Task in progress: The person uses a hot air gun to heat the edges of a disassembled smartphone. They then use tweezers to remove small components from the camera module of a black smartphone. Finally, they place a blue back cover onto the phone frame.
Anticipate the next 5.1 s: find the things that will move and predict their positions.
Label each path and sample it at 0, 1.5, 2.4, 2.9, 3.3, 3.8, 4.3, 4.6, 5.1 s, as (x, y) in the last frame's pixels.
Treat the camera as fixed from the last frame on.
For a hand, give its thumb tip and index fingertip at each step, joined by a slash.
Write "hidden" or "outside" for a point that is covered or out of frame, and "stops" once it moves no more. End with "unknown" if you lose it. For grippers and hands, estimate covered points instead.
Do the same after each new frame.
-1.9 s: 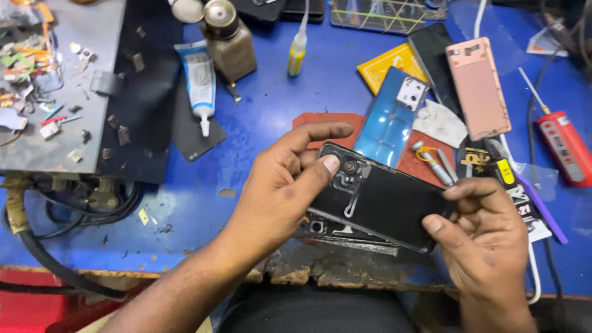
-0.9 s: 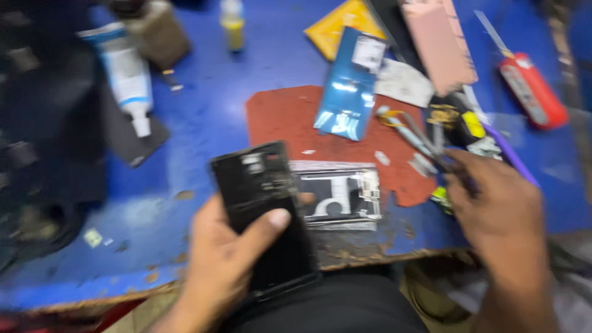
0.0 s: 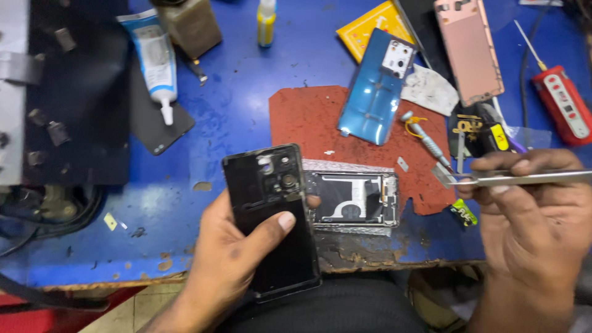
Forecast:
black smartphone back cover: (272, 224) (309, 239) (301, 255) (302, 259) (302, 260) (302, 256) (306, 265) stops
metal tweezers: (527, 179) (448, 165) (423, 189) (406, 176) (404, 175) (419, 190) (416, 190) (409, 209) (390, 197)
left hand: (288, 216)/(289, 180) (324, 237)/(335, 204) (274, 187)/(332, 182) (281, 190)/(336, 191) (284, 189)/(336, 192) (281, 187)/(333, 184) (292, 192)/(341, 192) (294, 194)/(338, 194) (300, 198)/(339, 195)
right hand: (500, 187)/(522, 183) (399, 168)/(397, 160) (377, 186)/(386, 179) (381, 178)/(378, 172) (382, 176)/(377, 174) (374, 187)/(383, 180) (371, 198)/(374, 184) (361, 208)/(368, 199) (368, 199)/(369, 190)

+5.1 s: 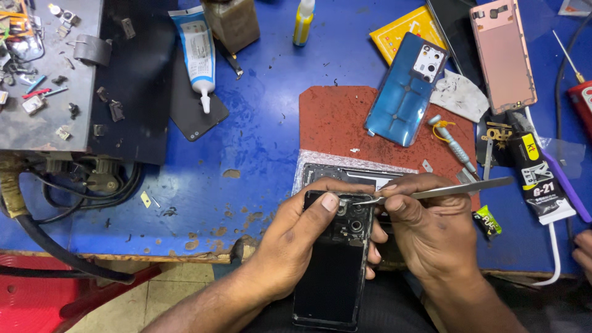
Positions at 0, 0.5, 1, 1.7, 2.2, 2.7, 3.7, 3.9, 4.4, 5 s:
black smartphone back cover: (333, 260) (332, 261) (332, 258) (325, 261) (327, 265) (325, 266) (324, 247) (325, 249) (324, 259) (330, 263)
metal tweezers: (435, 192) (432, 192) (446, 193) (445, 204) (433, 195) (426, 191) (462, 208) (464, 226) (446, 197) (443, 200)
left hand: (332, 195)/(369, 196) (332, 195)/(369, 196) (329, 193)/(366, 193) (330, 199)/(361, 197) (333, 204)/(362, 201) (331, 201)/(360, 199) (324, 191)/(347, 186) (324, 193)/(347, 186) (325, 200)/(349, 197) (332, 205)/(355, 204)
right hand: (397, 203)/(399, 193) (398, 204)/(396, 194) (398, 208)/(397, 191) (394, 211)/(415, 199) (397, 209)/(408, 200) (395, 204)/(405, 198) (409, 211)/(425, 197) (398, 217)/(420, 201) (401, 209)/(413, 200) (409, 212)/(416, 200)

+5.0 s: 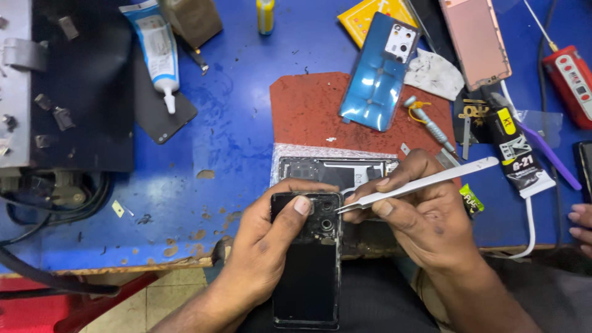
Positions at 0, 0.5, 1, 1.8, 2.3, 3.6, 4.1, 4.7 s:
black smartphone back cover: (306, 261) (302, 259) (301, 258) (299, 249) (300, 246) (302, 251) stops
metal tweezers: (418, 185) (419, 186) (410, 179) (419, 192) (423, 194) (414, 204) (427, 237) (428, 236)
left hand: (305, 201)/(330, 196) (301, 198)/(325, 192) (300, 198)/(324, 192) (294, 190)/(319, 182) (293, 187)/(318, 180) stops
right hand: (385, 201)/(391, 187) (375, 202)/(385, 186) (380, 196)/(386, 182) (373, 208)/(386, 197) (376, 207)/(386, 196) (378, 218)/(389, 207) (375, 236)/(381, 220) (372, 233)/(387, 216)

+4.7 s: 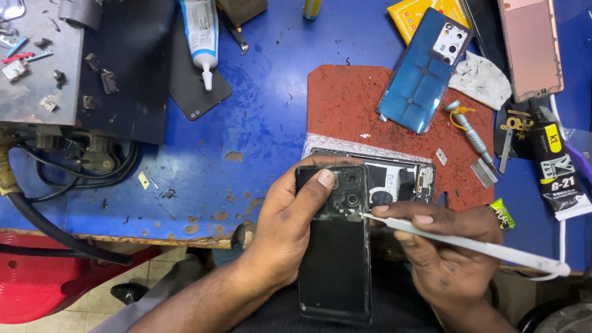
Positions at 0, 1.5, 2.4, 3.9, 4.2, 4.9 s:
black smartphone back cover: (334, 244) (336, 236) (336, 238) (333, 214) (327, 207) (326, 207)
metal tweezers: (467, 243) (457, 226) (454, 237) hidden (400, 248) (412, 235)
left hand: (330, 174)/(355, 170) (321, 165)/(348, 160) (320, 166)/(347, 161) (297, 161)/(329, 118) (298, 173)/(328, 122) (296, 180)/(334, 131)
right hand: (406, 233)/(424, 218) (412, 226)/(426, 214) (405, 234)/(424, 222) (388, 204)/(390, 176) (346, 203)/(358, 174) (349, 205)/(360, 195)

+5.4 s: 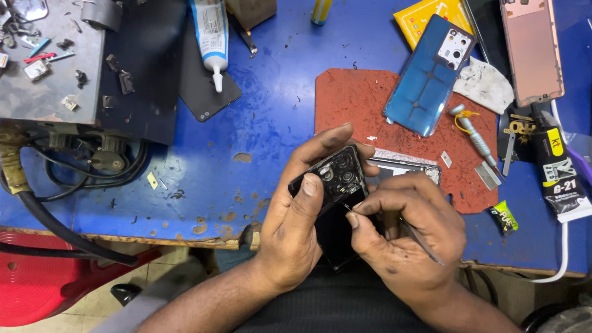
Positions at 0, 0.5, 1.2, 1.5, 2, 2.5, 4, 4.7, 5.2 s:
black smartphone back cover: (335, 205) (336, 204) (329, 204) (285, 187) (302, 190) (314, 205) (336, 223) (301, 301) outside
metal tweezers: (421, 242) (418, 264) (510, 209) outside outside (537, 174) hidden (317, 324) outside
thin black adhesive strip: (348, 207) (396, 189) (464, 164) (493, 154) (501, 148) (454, 152) (476, 169) stops
left hand: (312, 177)/(343, 135) (316, 179)/(347, 137) (287, 157)/(327, 115) (286, 154)/(282, 97) (309, 154)/(302, 105) (292, 138)/(323, 117) (321, 197)/(340, 136) (287, 285)/(312, 199) outside/(156, 231)
right hand: (353, 216)/(364, 205) (352, 218)/(368, 212) (428, 198)/(438, 196) (534, 161)/(547, 165) (516, 157)/(529, 149) (475, 163)/(486, 155) (361, 214)/(380, 156) (318, 288)/(320, 263) (204, 314)/(195, 308)

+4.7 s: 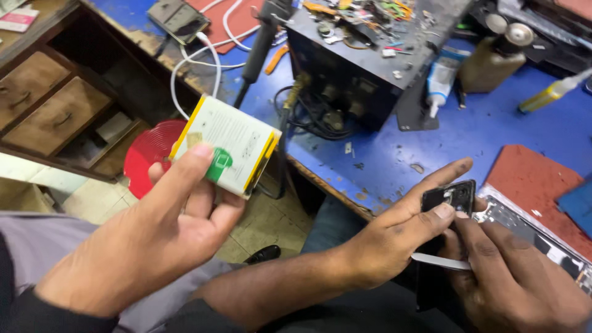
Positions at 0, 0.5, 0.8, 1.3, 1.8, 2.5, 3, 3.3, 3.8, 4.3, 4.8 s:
black smartphone back cover: (439, 236) (364, 224) (363, 229) (378, 233) (381, 233) (395, 204) (416, 212) (426, 211) (423, 222) (422, 218) (403, 188)
metal tweezers: (444, 262) (370, 248) (387, 247) (377, 259) (382, 264) (468, 277) (428, 275) (437, 269) (401, 236) (395, 233) (441, 207)
left hand: (446, 210)/(467, 168) (352, 194)/(373, 145) (331, 213)/(360, 143) (358, 232)/(378, 155) (367, 232)/(379, 158) (367, 234)/(359, 138) (385, 246)/(373, 146) (390, 249)/(377, 143) (396, 254)/(382, 157) (395, 251)/(377, 165) (394, 244)/(345, 165)
right hand: (451, 234)/(464, 212) (377, 212)/(384, 199) (368, 215)/(371, 194) (385, 224)/(387, 202) (387, 216)/(394, 204) (420, 257)/(430, 247) (405, 264)/(413, 253) (418, 271)/(423, 256) (404, 280)/(407, 264) (389, 263)/(394, 257) (565, 245)/(513, 226)

